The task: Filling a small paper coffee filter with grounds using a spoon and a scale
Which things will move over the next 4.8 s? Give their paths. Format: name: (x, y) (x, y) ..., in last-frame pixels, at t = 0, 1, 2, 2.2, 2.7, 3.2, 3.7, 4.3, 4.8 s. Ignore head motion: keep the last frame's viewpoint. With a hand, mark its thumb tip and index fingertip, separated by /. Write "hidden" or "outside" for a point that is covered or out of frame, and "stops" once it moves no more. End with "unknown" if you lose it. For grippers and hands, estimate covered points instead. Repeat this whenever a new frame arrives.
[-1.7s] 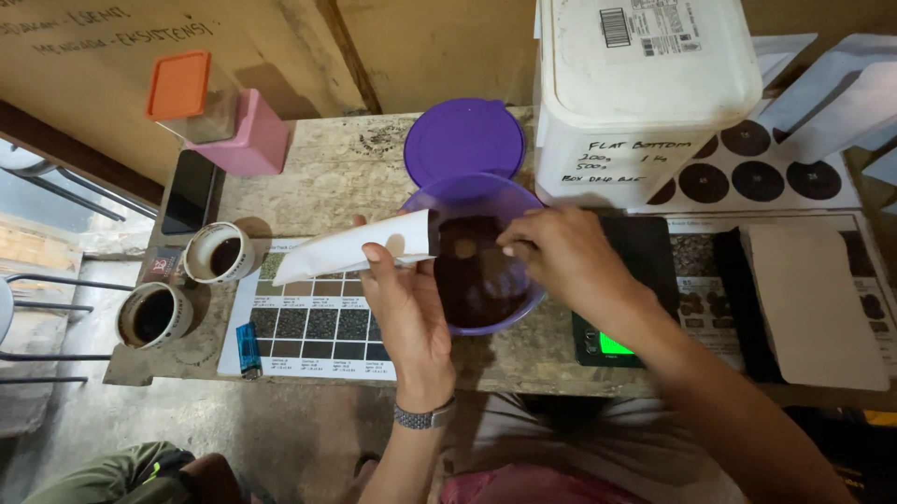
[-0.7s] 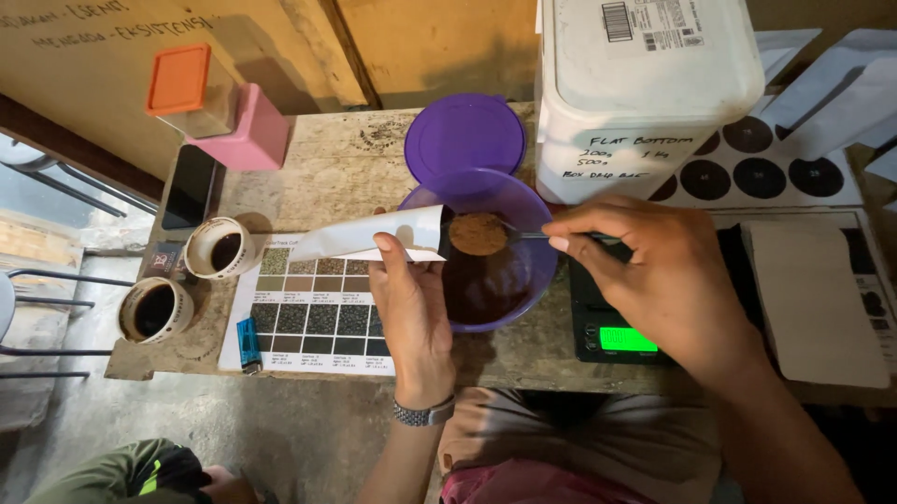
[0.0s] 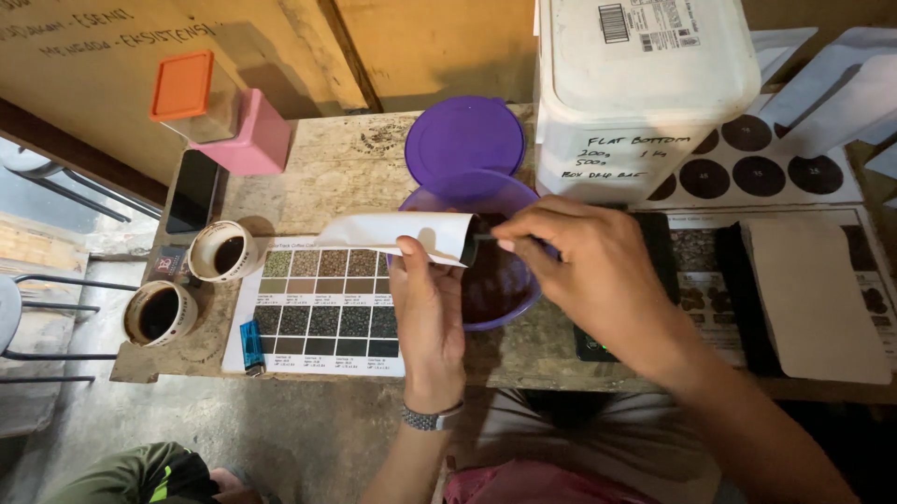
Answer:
white paper pouch: (401, 234) (403, 237) (411, 239) (402, 240) (398, 239) (359, 243) (356, 244) (350, 247) (368, 244)
metal spoon with black handle: (486, 237) (511, 236) (482, 249) (491, 242) (488, 237) (512, 254) (471, 255) (501, 249) (517, 239)
left hand: (398, 238)/(426, 228) (379, 244)/(429, 204) (402, 251)/(434, 215) (394, 254)/(436, 208) (393, 247)/(424, 209) (359, 250)/(367, 222) (356, 258)/(365, 221) (340, 256)/(358, 215) (373, 250)/(403, 227)
right hand: (502, 241)/(495, 234) (528, 251)/(578, 262) (487, 243)/(518, 274) (506, 255)/(555, 278) (505, 244)/(547, 254) (527, 244)/(529, 242) (474, 247)/(476, 240) (519, 248)/(528, 237) (539, 241)/(570, 240)

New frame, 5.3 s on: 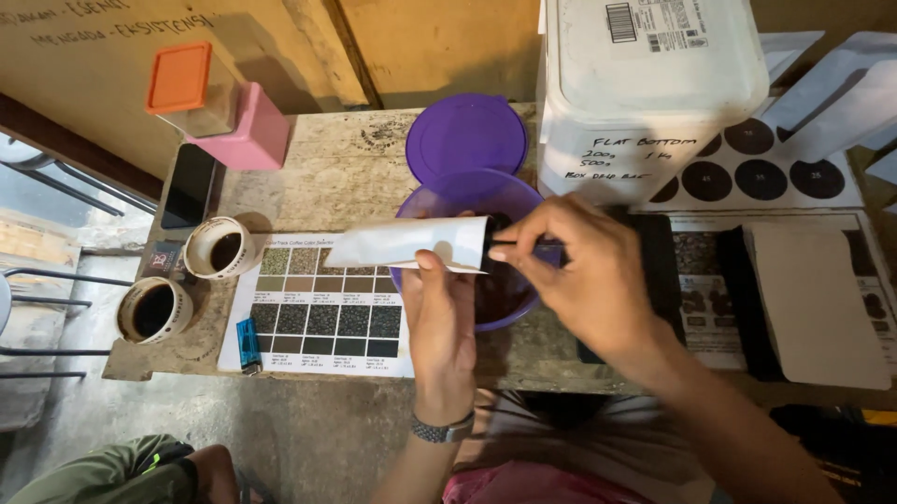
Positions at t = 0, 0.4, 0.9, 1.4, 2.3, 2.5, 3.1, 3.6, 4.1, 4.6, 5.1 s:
white paper pouch: (415, 244) (417, 246) (375, 249) (407, 255) (483, 214) (494, 207) (492, 210) (486, 225) (484, 234) stops
metal spoon with black handle: (498, 244) (497, 243) (534, 231) (525, 256) (513, 236) stops
left hand: (418, 257)/(434, 220) (413, 258)/(440, 227) (381, 255)/(392, 219) (387, 264)/(434, 219) (433, 238)/(502, 232) (486, 253)/(494, 240) (498, 262)/(484, 269) (447, 221)/(432, 201) (443, 225)/(443, 224) (454, 233)/(449, 229) (446, 231)/(435, 231)
right hand: (495, 250)/(522, 251) (500, 241)/(529, 257) (549, 241)/(597, 237) (527, 259)/(540, 243) (540, 194)/(553, 188) (550, 179)/(558, 171) (543, 179)/(549, 169) (529, 191)/(535, 180) (527, 193)/(531, 184) (532, 198)/(534, 187) (538, 197)/(540, 188)

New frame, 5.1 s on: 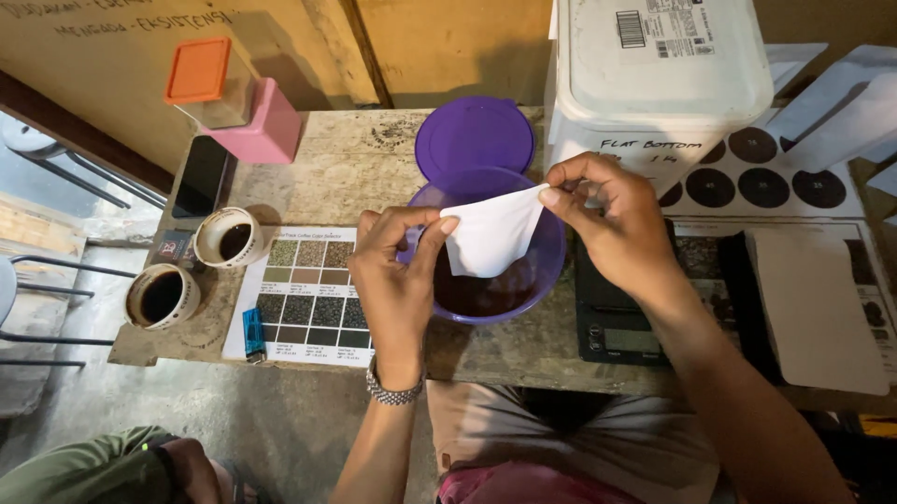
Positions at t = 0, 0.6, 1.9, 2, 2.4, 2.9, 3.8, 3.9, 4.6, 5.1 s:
white paper pouch: (492, 231) (470, 214) (484, 161) (484, 164) (484, 188) (488, 199) (485, 222) (475, 213) (460, 221) (483, 233)
left hand: (456, 221)/(445, 220) (422, 197)/(416, 200) (456, 234)/(446, 224) (453, 234)/(444, 227) (449, 237)/(443, 229) (447, 235)/(440, 234) (446, 230)/(442, 227) (442, 230)/(437, 228) (424, 234)/(419, 232) (438, 228)/(431, 220)
right hand: (545, 193)/(547, 184) (516, 232)/(520, 219) (539, 225)/(542, 207) (541, 221)/(542, 204) (536, 208)/(539, 202) (535, 216)/(538, 204) (528, 216)/(529, 194) (554, 189)/(545, 180) (522, 215)/(512, 191) (538, 196)/(537, 188)

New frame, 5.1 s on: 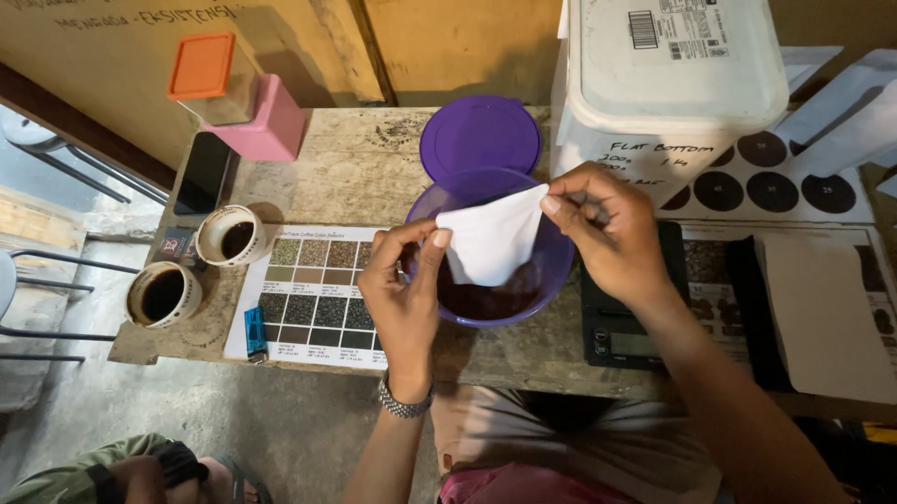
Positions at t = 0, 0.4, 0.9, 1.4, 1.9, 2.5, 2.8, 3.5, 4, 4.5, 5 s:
white paper pouch: (492, 237) (497, 242) (502, 237) (520, 256) (485, 237) (501, 221) (497, 227) (508, 173) (480, 152) (507, 175) (501, 200)
left hand: (447, 231)/(440, 223) (455, 225)/(451, 220) (453, 206)/(452, 205) (481, 200)/(492, 210) (448, 188)/(458, 160) (476, 214)/(464, 208) (450, 203)/(445, 202) (472, 229)/(462, 218) (454, 226)/(446, 222) (455, 232)/(450, 228) (466, 231)/(463, 232)
right hand: (549, 199)/(548, 191) (544, 206)/(542, 203) (565, 211)/(554, 215) (515, 222)/(502, 193) (517, 187)/(509, 188) (536, 193)/(541, 188) (554, 189)/(558, 183) (558, 195)/(559, 189) (539, 214)/(545, 202) (555, 206)/(557, 198) (546, 215)/(548, 206)

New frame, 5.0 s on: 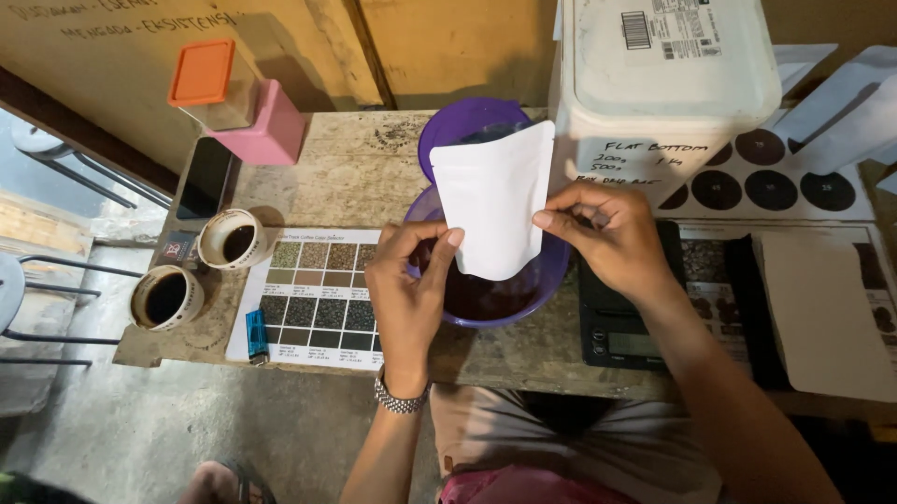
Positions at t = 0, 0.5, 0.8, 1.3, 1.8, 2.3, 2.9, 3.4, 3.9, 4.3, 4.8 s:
white paper pouch: (493, 200) (498, 220) (491, 224) (494, 226) (488, 222) (608, 191) (690, 247) (681, 257) (681, 251) stops
left hand: (459, 231)/(456, 232) (457, 226)/(449, 223) (450, 224)/(446, 224) (469, 224)/(464, 219) (442, 216)/(440, 210) (539, 193)/(535, 181) (647, 239)/(644, 227) (635, 248)/(637, 238) (633, 253)/(634, 221) (634, 254)/(627, 223) (638, 257)/(623, 223)
right hand: (539, 215)/(540, 206) (550, 204)/(550, 200) (539, 208)/(543, 204) (529, 210)/(538, 201) (536, 210)/(540, 195) (661, 185)/(677, 187) (744, 248)/(758, 239) (726, 260)/(740, 251) (719, 267)/(733, 250) (724, 271)/(732, 261) (727, 283)/(715, 256)

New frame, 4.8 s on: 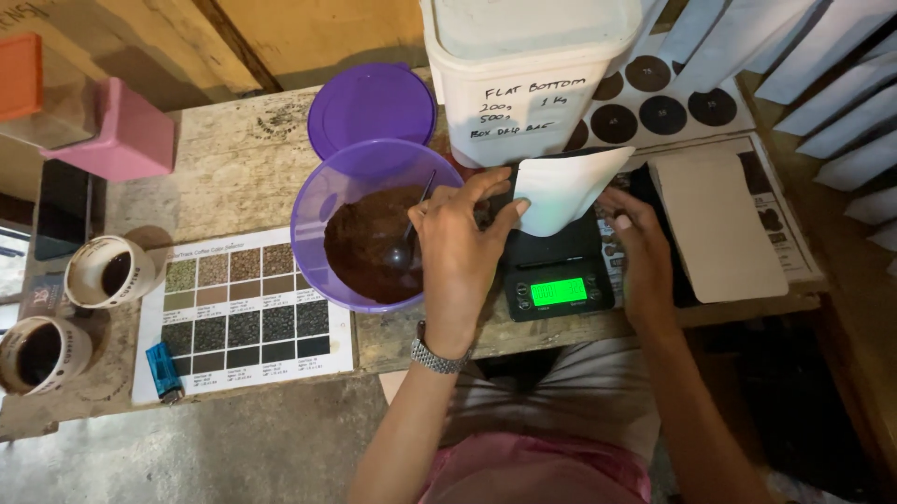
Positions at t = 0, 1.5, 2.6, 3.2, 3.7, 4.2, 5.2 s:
white paper pouch: (566, 189) (563, 184) (574, 178) (570, 172) (512, 144) (304, 133) (296, 185)
left hand: (526, 205)/(506, 172) (518, 195)/(506, 170) (530, 176)/(514, 146) (526, 171)/(525, 167) (422, 154)/(417, 147) (212, 166)/(213, 164) (233, 213)/(305, 153)
right hand: (621, 214)/(610, 190) (612, 214)/(602, 192) (639, 166)/(650, 133) (623, 158)/(632, 151) (589, 87)/(594, 79) (351, 59)/(359, 54) (384, 148)/(380, 131)

